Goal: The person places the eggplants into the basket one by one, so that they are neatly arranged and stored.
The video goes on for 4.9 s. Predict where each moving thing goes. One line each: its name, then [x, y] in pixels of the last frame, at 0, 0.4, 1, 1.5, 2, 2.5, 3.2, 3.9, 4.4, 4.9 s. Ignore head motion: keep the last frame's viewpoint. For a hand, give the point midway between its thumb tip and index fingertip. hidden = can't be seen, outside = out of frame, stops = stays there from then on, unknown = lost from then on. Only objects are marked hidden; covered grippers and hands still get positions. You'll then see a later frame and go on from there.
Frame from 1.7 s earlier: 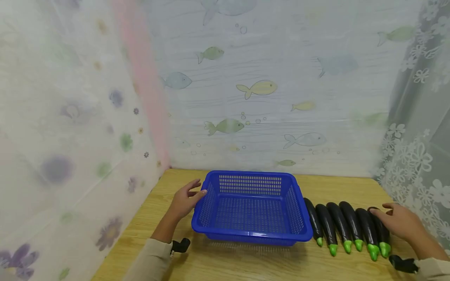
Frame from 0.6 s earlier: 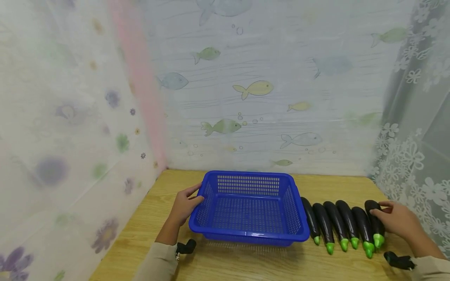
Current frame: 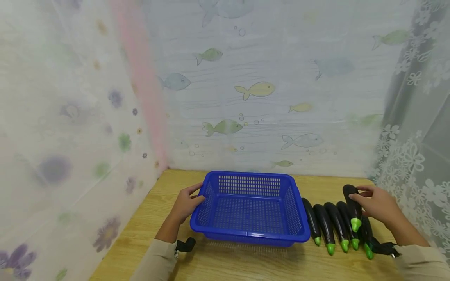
dark purple eggplant with green stem: [353, 205] [336, 199] [309, 192] [288, 190] [273, 192] [260, 195] [242, 201] [229, 205] [222, 208] [219, 210]
right hand: [351, 190] [334, 184] [306, 177] [285, 175] [270, 178] [258, 180] [241, 187] [228, 193] [221, 197] [219, 199]

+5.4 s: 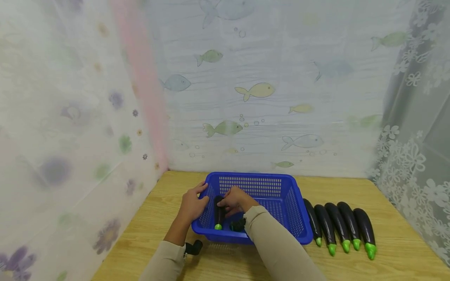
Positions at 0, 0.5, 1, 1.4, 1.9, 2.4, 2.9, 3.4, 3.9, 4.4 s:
right hand: [219, 202] [219, 201] [221, 196] [220, 190] [229, 185] [243, 180] [264, 179] [296, 182] [321, 190] [349, 200]

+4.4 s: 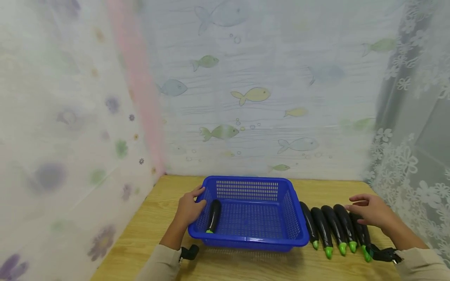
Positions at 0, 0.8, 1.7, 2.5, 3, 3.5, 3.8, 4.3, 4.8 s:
dark purple eggplant with green stem: [362, 232] [362, 232] [361, 233] [363, 230] [361, 224] [352, 218] [348, 215] [340, 207] [330, 203]
right hand: [345, 202] [356, 216] [356, 218] [358, 214] [357, 208] [350, 202] [346, 197] [338, 189] [328, 184]

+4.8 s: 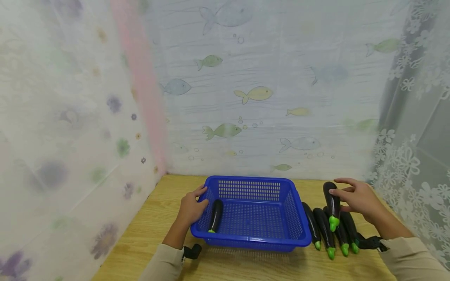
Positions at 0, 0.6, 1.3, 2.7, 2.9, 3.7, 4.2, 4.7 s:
dark purple eggplant with green stem: [333, 204] [325, 200] [313, 196] [284, 197] [280, 198] [267, 199] [258, 201] [247, 204]
right hand: [330, 185] [322, 182] [309, 178] [280, 181] [276, 182] [262, 183] [254, 186] [244, 190]

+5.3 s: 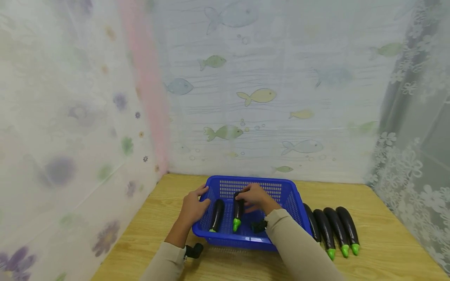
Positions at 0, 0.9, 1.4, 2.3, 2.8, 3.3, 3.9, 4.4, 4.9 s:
dark purple eggplant with green stem: [238, 210] [230, 214] stops
right hand: [237, 195] [229, 202] [229, 202] [232, 198] [238, 192] [250, 190] [277, 188] [297, 191] [318, 195]

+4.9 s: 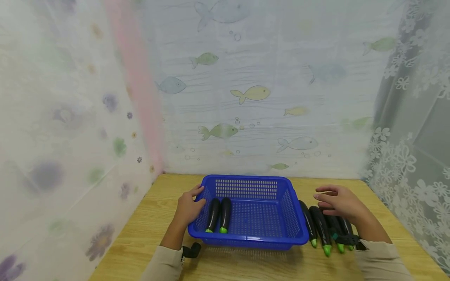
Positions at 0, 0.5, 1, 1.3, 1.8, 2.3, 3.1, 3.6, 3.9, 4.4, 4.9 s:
dark purple eggplant with green stem: [345, 226] [345, 226] [345, 226] [345, 226] [345, 226] [345, 225] [347, 221] [346, 212] [340, 207] [327, 201] [308, 194]
right hand: [313, 192] [334, 194] [346, 200] [346, 203] [342, 208] [339, 210] [343, 208] [344, 197] [340, 191] [327, 181] [309, 173]

